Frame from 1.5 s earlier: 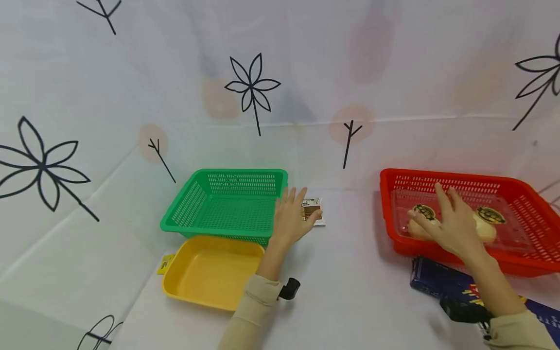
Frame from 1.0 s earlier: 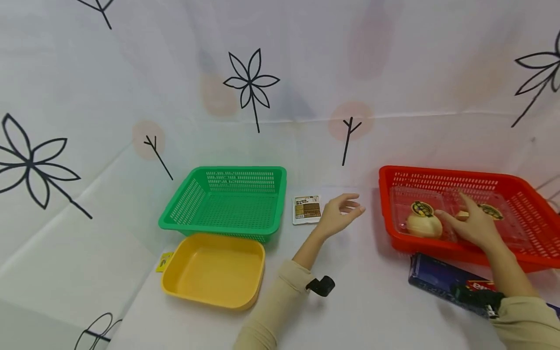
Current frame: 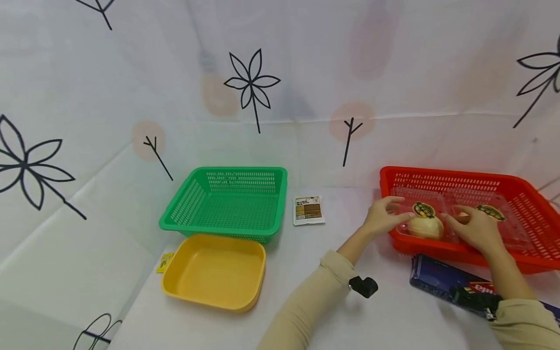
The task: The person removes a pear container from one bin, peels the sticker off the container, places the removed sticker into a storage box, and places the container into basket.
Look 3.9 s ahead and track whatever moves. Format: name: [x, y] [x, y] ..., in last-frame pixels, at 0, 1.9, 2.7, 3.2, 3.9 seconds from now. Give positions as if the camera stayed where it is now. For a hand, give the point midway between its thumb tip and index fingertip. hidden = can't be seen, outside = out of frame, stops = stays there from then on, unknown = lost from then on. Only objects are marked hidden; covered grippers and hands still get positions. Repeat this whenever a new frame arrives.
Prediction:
clear plastic pear container: [421, 214] [422, 214] [432, 202] [438, 197] [417, 200]
black and yellow oval sticker: [423, 210] [427, 210] [438, 196] [443, 187] [420, 191]
right hand: [460, 213] [461, 218] [476, 203] [481, 200] [458, 205]

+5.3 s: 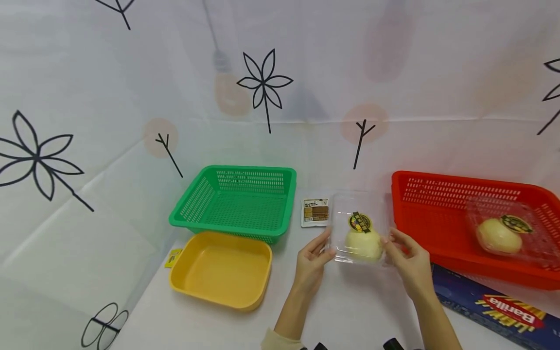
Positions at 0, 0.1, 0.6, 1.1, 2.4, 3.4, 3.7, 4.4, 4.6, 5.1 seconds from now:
clear plastic pear container: [361, 228] [358, 230] [352, 244] [344, 252] [342, 258] [343, 259] stops
black and yellow oval sticker: [360, 223] [358, 224] [353, 235] [345, 244] [341, 249] [342, 249] [342, 249] [344, 253] stops
left hand: [341, 243] [340, 245] [333, 255] [328, 264] [336, 243] [344, 240] [345, 243] stops
right hand: [396, 236] [394, 237] [385, 249] [377, 258] [369, 237] [368, 239] stops

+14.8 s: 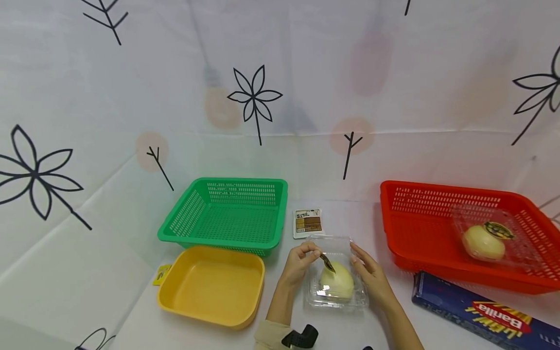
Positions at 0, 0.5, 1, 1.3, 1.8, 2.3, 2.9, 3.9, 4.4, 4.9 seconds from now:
black and yellow oval sticker: [327, 262] [326, 261] [325, 261] [322, 258] [320, 258] [266, 272] [208, 278] stops
left hand: [328, 254] [328, 253] [327, 254] [324, 250] [319, 252] [266, 267] [209, 273] stops

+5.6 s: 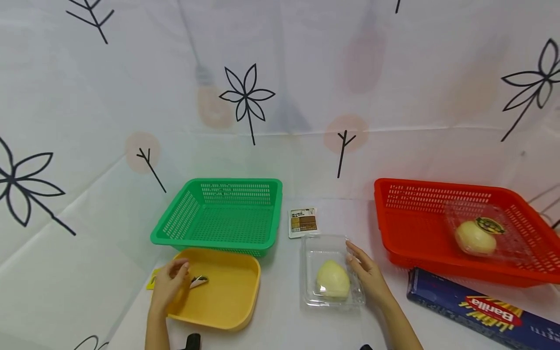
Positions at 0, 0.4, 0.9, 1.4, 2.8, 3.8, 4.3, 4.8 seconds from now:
clear plastic pear container: [331, 272] [331, 272] [331, 272] [331, 272] [331, 272] [312, 240] [282, 217] [246, 204]
left hand: [195, 264] [209, 263] [264, 263] [300, 266] [316, 276] [291, 256] [260, 238] [226, 225]

